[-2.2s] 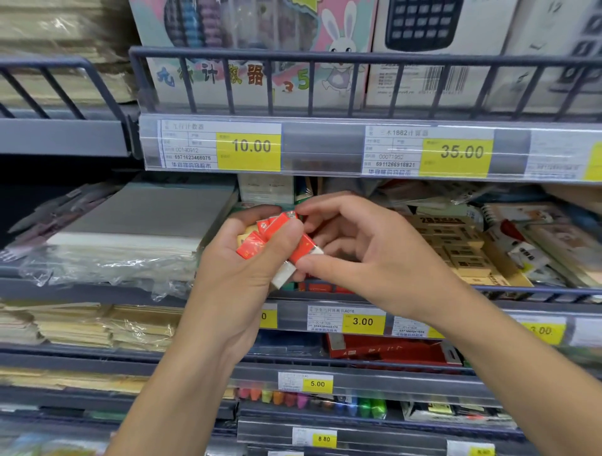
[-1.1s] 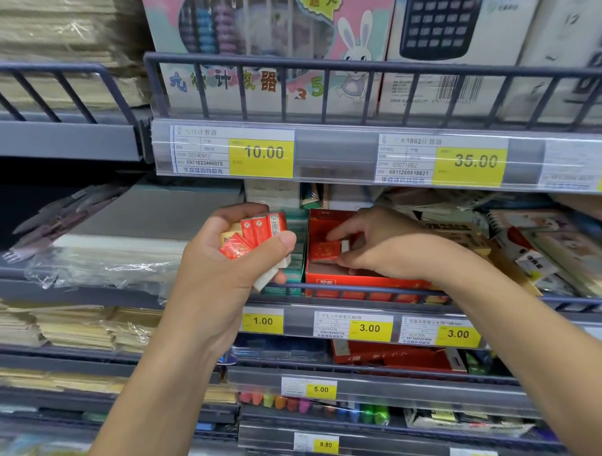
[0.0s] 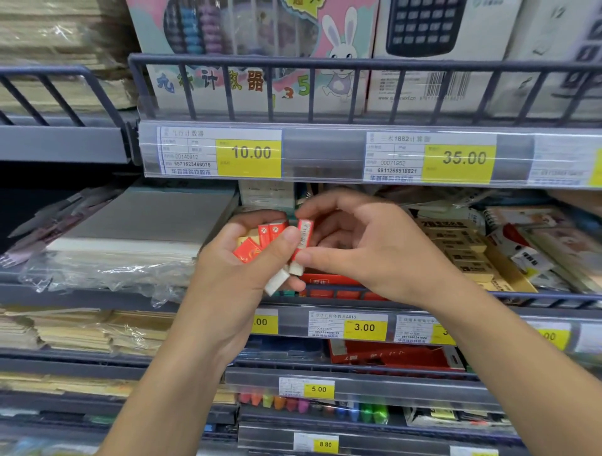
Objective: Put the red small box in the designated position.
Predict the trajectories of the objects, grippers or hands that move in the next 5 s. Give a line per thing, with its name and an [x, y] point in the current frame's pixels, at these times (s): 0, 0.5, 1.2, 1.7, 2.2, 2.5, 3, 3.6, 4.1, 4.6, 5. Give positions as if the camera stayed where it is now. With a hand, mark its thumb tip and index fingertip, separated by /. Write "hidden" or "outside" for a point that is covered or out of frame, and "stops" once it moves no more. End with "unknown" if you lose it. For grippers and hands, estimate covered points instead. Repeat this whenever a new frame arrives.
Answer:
red-sleeved white eraser: [302, 241] [373, 241] [361, 253] [363, 254] [366, 256] [368, 257] hidden hidden hidden hidden hidden
red-sleeved white eraser: [277, 232] [268, 228] [268, 227] [293, 229] [327, 231] [358, 219] [318, 261] stops
red-sleeved white eraser: [264, 235] [255, 232] [255, 231] [281, 233] [273, 232] [261, 228] [260, 231] [260, 233] [292, 242] [317, 267] [329, 248]
red-sleeved white eraser: [256, 259] [247, 255] [248, 252] [269, 255] [260, 255] [243, 252] [242, 255] [241, 257] [262, 267] [271, 270] [268, 266]
yellow 2B eraser: hidden hidden hidden hidden hidden hidden hidden hidden [273, 242] [290, 247] [282, 241]
yellow 2B eraser: hidden hidden hidden hidden hidden hidden hidden hidden [258, 244] [274, 249] [265, 243]
left hand: [300, 229]/[289, 219] [287, 228]/[272, 212] [287, 229]/[273, 211] [310, 227]/[305, 216] [303, 230]/[293, 217] [282, 237]/[275, 213] [284, 241]/[276, 220] [281, 241]/[275, 219] [308, 249]/[302, 240] [316, 254]/[317, 243] [312, 245]/[305, 237]
right hand: [301, 257]/[297, 219] [363, 246]/[371, 236] [355, 265]/[343, 249] [304, 262]/[287, 216] [317, 241]/[332, 227] [343, 221]/[352, 231] [318, 271]/[311, 250] [322, 273]/[319, 259] [320, 241]/[304, 216] [329, 264]/[309, 246] [341, 258]/[327, 230]

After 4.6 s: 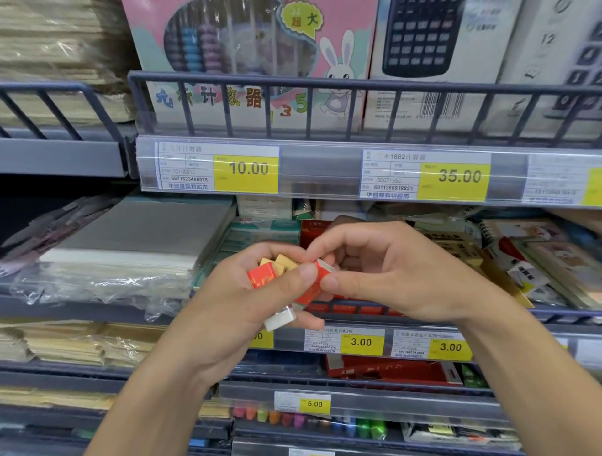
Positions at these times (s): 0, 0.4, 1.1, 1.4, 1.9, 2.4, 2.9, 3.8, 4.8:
red-sleeved white eraser: [313, 282] [325, 263] [362, 278] [360, 279] hidden hidden hidden hidden hidden
red-sleeved white eraser: [267, 286] [263, 281] [254, 276] [265, 280] [286, 270] [302, 253] [334, 264] [315, 279] hidden
yellow 2B eraser: [286, 262] [279, 255] [258, 253] [266, 251] [265, 256] [265, 262] [253, 264] [270, 267] [335, 256]
yellow 2B eraser: [270, 264] [261, 258] hidden hidden hidden hidden hidden hidden [293, 263]
left hand: [313, 270]/[314, 257] [308, 261]/[301, 251] [292, 256]/[278, 259] [290, 267]/[288, 254] [294, 234]/[300, 245] [298, 245]/[305, 257] [287, 259]/[275, 260] [301, 263]/[294, 266] [319, 251]/[331, 262]
right hand: [326, 280]/[305, 261] [338, 274]/[324, 245] [359, 285]/[358, 276] [358, 289]/[352, 279] [286, 310]/[286, 263] [317, 271]/[305, 240] [340, 262]/[335, 254] [316, 287]/[313, 284] [343, 263]/[341, 241]

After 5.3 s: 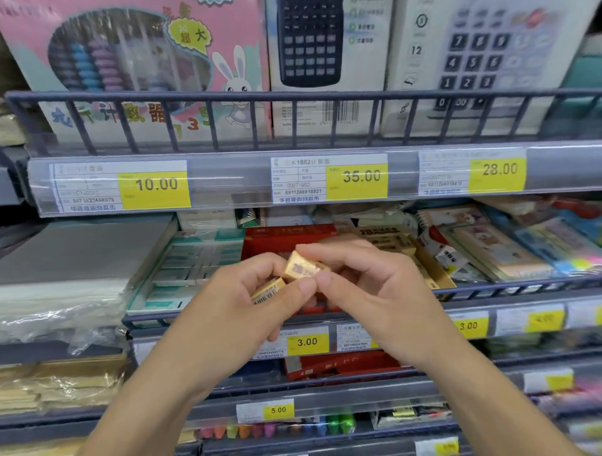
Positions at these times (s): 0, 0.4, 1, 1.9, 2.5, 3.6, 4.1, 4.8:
yellow 2B eraser: [304, 268] [387, 242] [408, 277] [424, 278] stops
yellow 2B eraser: [268, 291] [312, 268] [321, 262] [354, 271] [383, 266] [379, 260] [421, 251] [421, 259]
left hand: [310, 276]/[312, 283] [326, 264]/[341, 263] [334, 254]/[355, 251] [373, 277]/[373, 253] [367, 268]/[382, 264] [376, 253]/[365, 250] [395, 304]/[387, 287] [394, 301]/[387, 283]
right hand: [319, 278]/[304, 254] [398, 250]/[390, 232] [417, 280]/[410, 276] [399, 262]/[389, 249] [402, 245]/[385, 247] [386, 275]/[378, 236] [421, 261]/[415, 243] [414, 269]/[403, 252]

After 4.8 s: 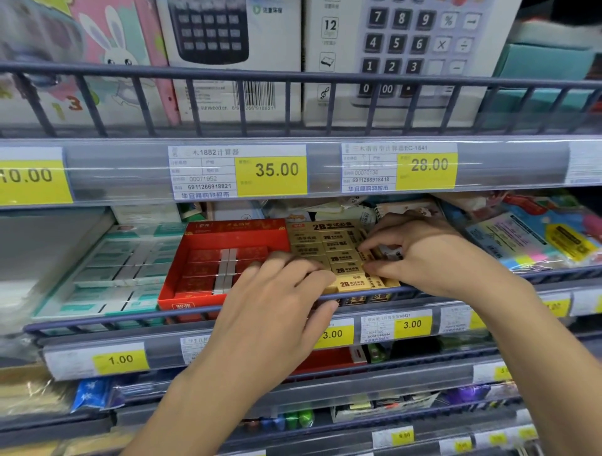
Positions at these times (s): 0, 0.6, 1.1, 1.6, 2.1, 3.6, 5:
yellow 2B eraser: [370, 256] [353, 274] hidden hidden hidden hidden hidden
left hand: [332, 302]/[330, 282] [299, 426]/[317, 411] outside outside outside outside outside
right hand: [360, 267]/[352, 249] [383, 424]/[376, 402] outside outside outside outside outside

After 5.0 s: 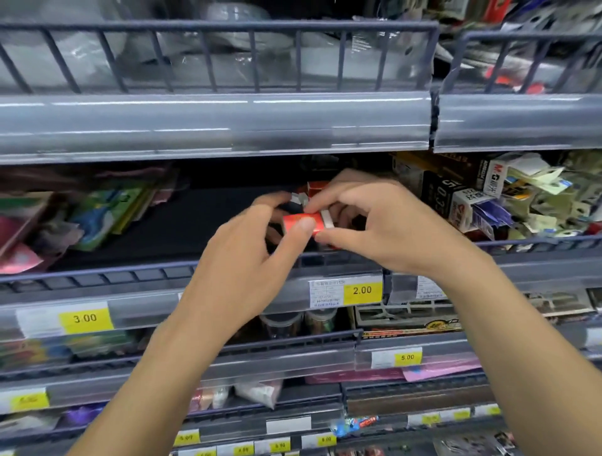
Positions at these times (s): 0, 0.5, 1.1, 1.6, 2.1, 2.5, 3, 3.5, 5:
bunch of red-sleeved white erasers: [307, 223] [285, 216] [290, 204] [273, 200] [268, 195] [276, 193] [263, 197] [264, 197] [254, 197]
left hand: [307, 222]/[296, 210] [292, 213]/[285, 211] [314, 197]/[305, 213] [298, 199]/[291, 189] [290, 194]/[287, 187] [314, 191]/[292, 182] [284, 206]/[280, 188] [292, 192]/[281, 189] [281, 208]/[276, 185]
right hand: [314, 234]/[305, 213] [328, 245]/[346, 228] [306, 232]/[304, 215] [326, 238]/[319, 225] [328, 247]/[319, 229] [288, 222]/[293, 203] [330, 216]/[324, 196] [326, 228]/[327, 209] [327, 205]/[323, 185]

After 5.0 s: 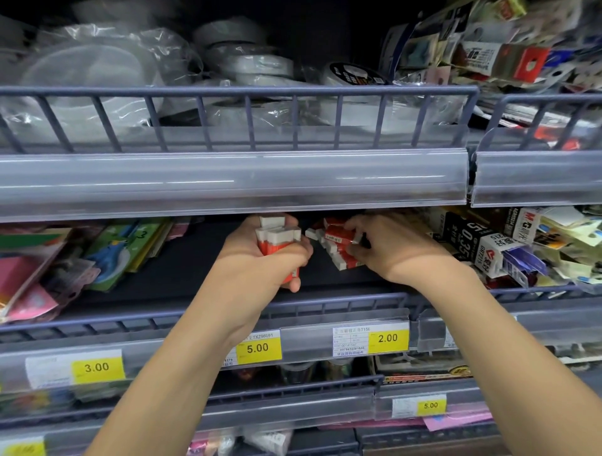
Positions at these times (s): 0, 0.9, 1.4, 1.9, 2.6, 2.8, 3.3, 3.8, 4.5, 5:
bunch of red-sleeved white erasers: [277, 241] [294, 249] [289, 244] [287, 244] [286, 243] [281, 246] [272, 250] [256, 279] outside outside
red-sleeved white eraser: hidden hidden hidden hidden hidden hidden [344, 244] [342, 247] outside outside
left hand: [306, 252]/[299, 228] [323, 265]/[315, 229] [315, 261]/[308, 233] [312, 256]/[303, 228] [328, 249]/[298, 224] [316, 252]/[293, 226] [304, 256]/[281, 230] [292, 288]/[274, 250] outside outside
right hand: [347, 244]/[342, 222] [333, 260]/[319, 237] [349, 262]/[343, 239] [345, 275]/[347, 250] [301, 268]/[312, 250] [310, 270]/[312, 241] [344, 258]/[334, 227] [343, 253]/[331, 252] outside outside

